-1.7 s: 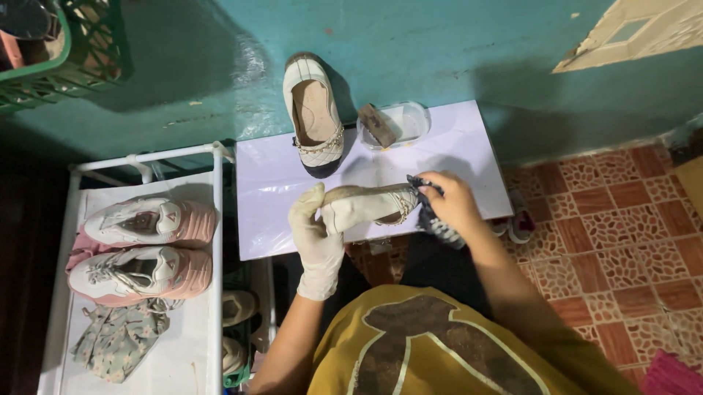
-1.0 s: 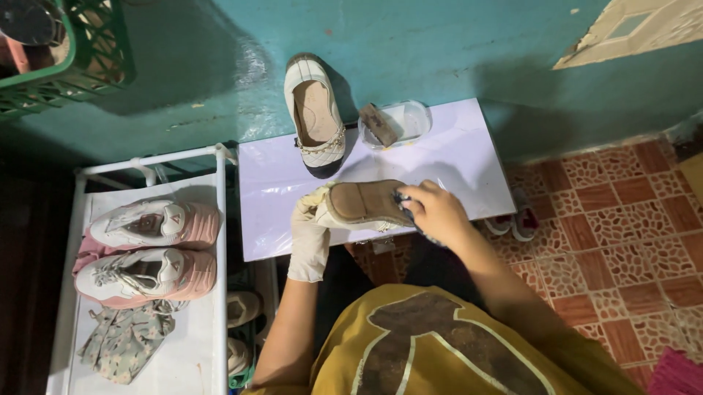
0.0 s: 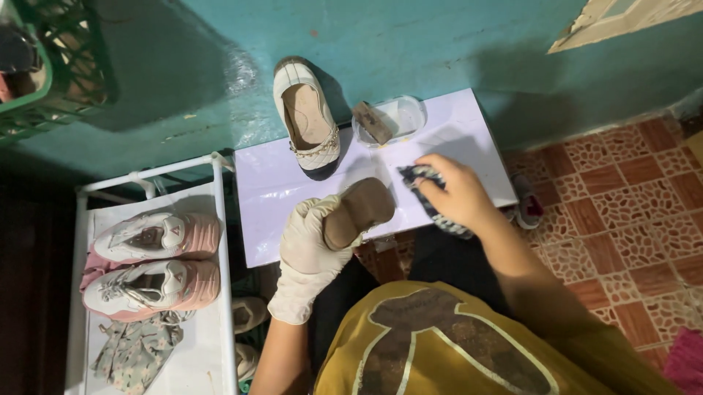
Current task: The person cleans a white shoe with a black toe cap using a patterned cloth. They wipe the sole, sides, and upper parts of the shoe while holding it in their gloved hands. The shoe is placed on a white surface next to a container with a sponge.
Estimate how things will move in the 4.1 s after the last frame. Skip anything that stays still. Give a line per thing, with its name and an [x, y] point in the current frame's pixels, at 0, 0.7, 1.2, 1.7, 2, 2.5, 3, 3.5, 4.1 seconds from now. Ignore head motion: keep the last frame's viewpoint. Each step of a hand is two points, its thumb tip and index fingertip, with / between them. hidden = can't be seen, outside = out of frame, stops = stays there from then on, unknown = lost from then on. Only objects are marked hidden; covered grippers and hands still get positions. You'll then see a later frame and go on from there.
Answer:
white flat shoe with black toe cap: [359, 212] [362, 225] [372, 227] [384, 221] [385, 217] [376, 215] stops
dark patterned cloth: [428, 203] [374, 198] [387, 207] [407, 210] [410, 207] [419, 217] [418, 215] stops
left hand: [363, 237]/[337, 203] [374, 262]/[337, 189] [377, 267]/[355, 199] [378, 268]/[361, 203] [382, 267]/[365, 191] [383, 252]/[346, 182] [378, 239]/[334, 179] [376, 245]/[333, 184] [377, 252]/[351, 184]
right hand: [417, 185]/[414, 165] [372, 198]/[363, 187] [381, 189]/[367, 185] [394, 185]/[378, 180] [401, 183]/[387, 174] [403, 192]/[394, 181] [411, 192]/[401, 184] [408, 193]/[399, 189] [402, 186]/[403, 183]

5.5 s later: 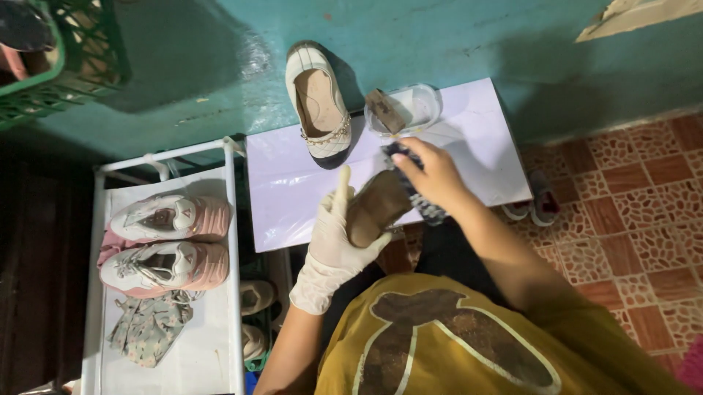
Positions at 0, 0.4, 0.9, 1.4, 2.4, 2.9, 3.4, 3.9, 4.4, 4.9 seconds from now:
white flat shoe with black toe cap: [379, 206] [397, 197] [392, 206] [393, 203] [378, 217] [383, 213] [376, 213] [361, 218] [372, 217] [379, 232]
dark patterned cloth: [417, 192] [424, 204] [426, 198] [429, 210] [395, 202] [459, 190] [455, 187] [429, 192] [460, 227] [480, 172]
left hand: [389, 242]/[344, 171] [426, 246]/[373, 152] [400, 241]/[365, 176] [405, 229]/[370, 176] [397, 246]/[360, 188] [390, 257]/[357, 190] [382, 253]/[351, 203] [359, 252]/[324, 215] [359, 234]/[322, 219] [336, 230]/[339, 225]
right hand: [392, 161]/[395, 148] [407, 164]/[410, 163] [405, 158]/[404, 147] [406, 170]/[403, 165] [379, 171]/[378, 160] [403, 173]/[410, 168] [404, 172]/[412, 168] [408, 155]/[406, 153] [441, 199]/[439, 198] [507, 139]/[499, 129]

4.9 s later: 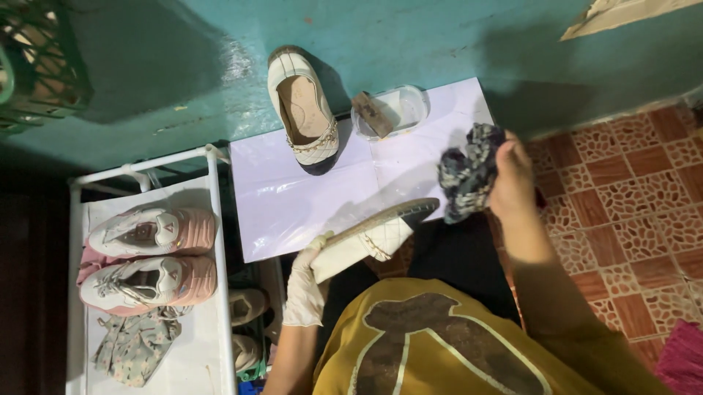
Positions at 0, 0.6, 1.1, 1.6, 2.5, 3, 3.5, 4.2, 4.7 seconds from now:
white flat shoe with black toe cap: [368, 239] [396, 241] [395, 230] [405, 218] [375, 196] [365, 203] stops
dark patterned cloth: [468, 176] [451, 177] [440, 161] [448, 146] [482, 172] [464, 175] [460, 188] [461, 184] [460, 168]
left hand: [323, 239]/[327, 233] [347, 240]/[349, 239] [341, 235]/[357, 239] [359, 242]/[357, 235] [357, 210]/[363, 208] [388, 212]/[377, 217] [393, 207]/[376, 196] [386, 219]/[378, 217] [390, 208]/[376, 209]
right hand: [495, 142]/[487, 131] [487, 153]/[485, 176] [465, 160]/[453, 142] [460, 140]/[452, 153] [497, 132]/[497, 131] [403, 161]/[411, 154] [396, 186]/[401, 178] [408, 196]/[404, 189] [399, 167]/[401, 154]

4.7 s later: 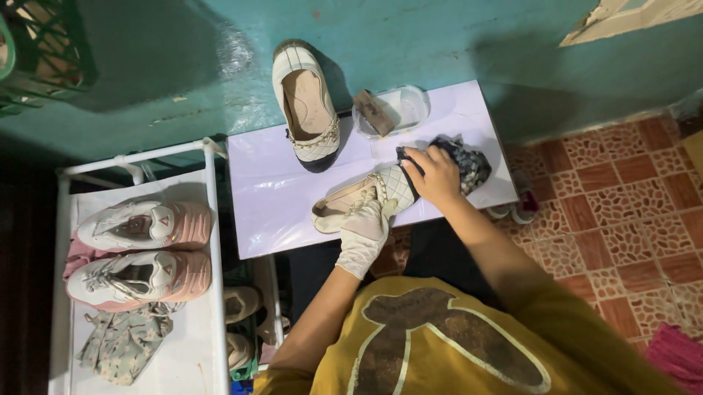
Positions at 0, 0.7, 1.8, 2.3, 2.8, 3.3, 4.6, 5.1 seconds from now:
white flat shoe with black toe cap: [366, 199] [370, 193] [375, 193] [372, 209] [379, 200] [381, 188] [388, 195] [390, 201]
dark patterned cloth: [464, 165] [472, 191] [462, 173] [450, 168] [489, 178] [465, 180] [456, 200] [454, 216]
left hand: [392, 204]/[379, 204] [385, 208]/[377, 211] [366, 199]/[352, 186] [364, 227]/[354, 200] [370, 217]/[358, 189] [372, 193]/[368, 201] [383, 208]/[384, 209] [394, 223]/[383, 230]
right hand: [402, 162]/[405, 150] [428, 182]/[437, 167] [411, 163]/[413, 151] [380, 179]/[379, 171] [428, 163]/[434, 155] [413, 161]/[416, 150] [395, 198]/[390, 195] [410, 202]/[406, 200]

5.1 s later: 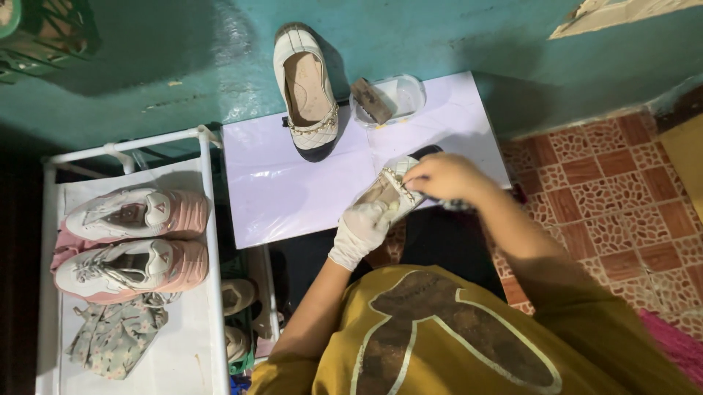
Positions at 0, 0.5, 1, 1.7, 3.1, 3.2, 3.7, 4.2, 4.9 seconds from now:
white flat shoe with black toe cap: [392, 189] [389, 176] [388, 180] [387, 179] [387, 178] [387, 179] [388, 178] [380, 189] [222, 145]
dark patterned cloth: [454, 203] [456, 205] [471, 189] [458, 171] [462, 160] [462, 161] [463, 167] stops
left hand: [396, 210]/[385, 218] [409, 187]/[378, 182] [385, 184]/[376, 157] [381, 183]/[374, 157] [379, 184]/[373, 156] [378, 184]/[373, 157] [380, 185]/[375, 156] [338, 205]/[333, 207] [184, 87]/[186, 97]
right hand: [411, 190]/[406, 189] [425, 172]/[420, 162] [408, 168]/[407, 156] [400, 168]/[397, 159] [401, 155]/[399, 149] [402, 148]/[399, 150] [421, 181]/[410, 174] [459, 134]/[459, 125] [463, 137]/[466, 130]

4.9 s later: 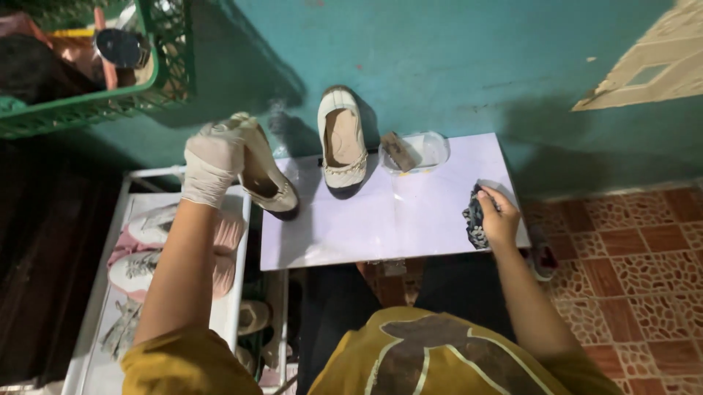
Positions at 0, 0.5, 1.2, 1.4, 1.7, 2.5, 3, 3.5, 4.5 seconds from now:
white flat shoe with black toe cap: [264, 170] [277, 139] [277, 138] [279, 137] [273, 133] stops
white flat shoe with black toe cap: [343, 142] [343, 142] [343, 142] [343, 142] [343, 142] [346, 142] [373, 207] [396, 209] [392, 220]
left hand: [244, 124]/[244, 132] [263, 109]/[259, 85] [252, 107]/[252, 106] [258, 112]/[250, 89] [278, 108]/[263, 70] [322, 106]/[324, 89] [325, 175]/[327, 172] [358, 215]/[348, 206] [388, 257]/[369, 218]
right hand: [479, 190]/[483, 183] [481, 190]/[485, 184] [480, 190]/[483, 184] [480, 191]/[484, 184] [482, 191]/[481, 186] [482, 188]/[483, 183] [480, 189]/[485, 183] [480, 189]/[484, 183] [423, 173]/[425, 164]

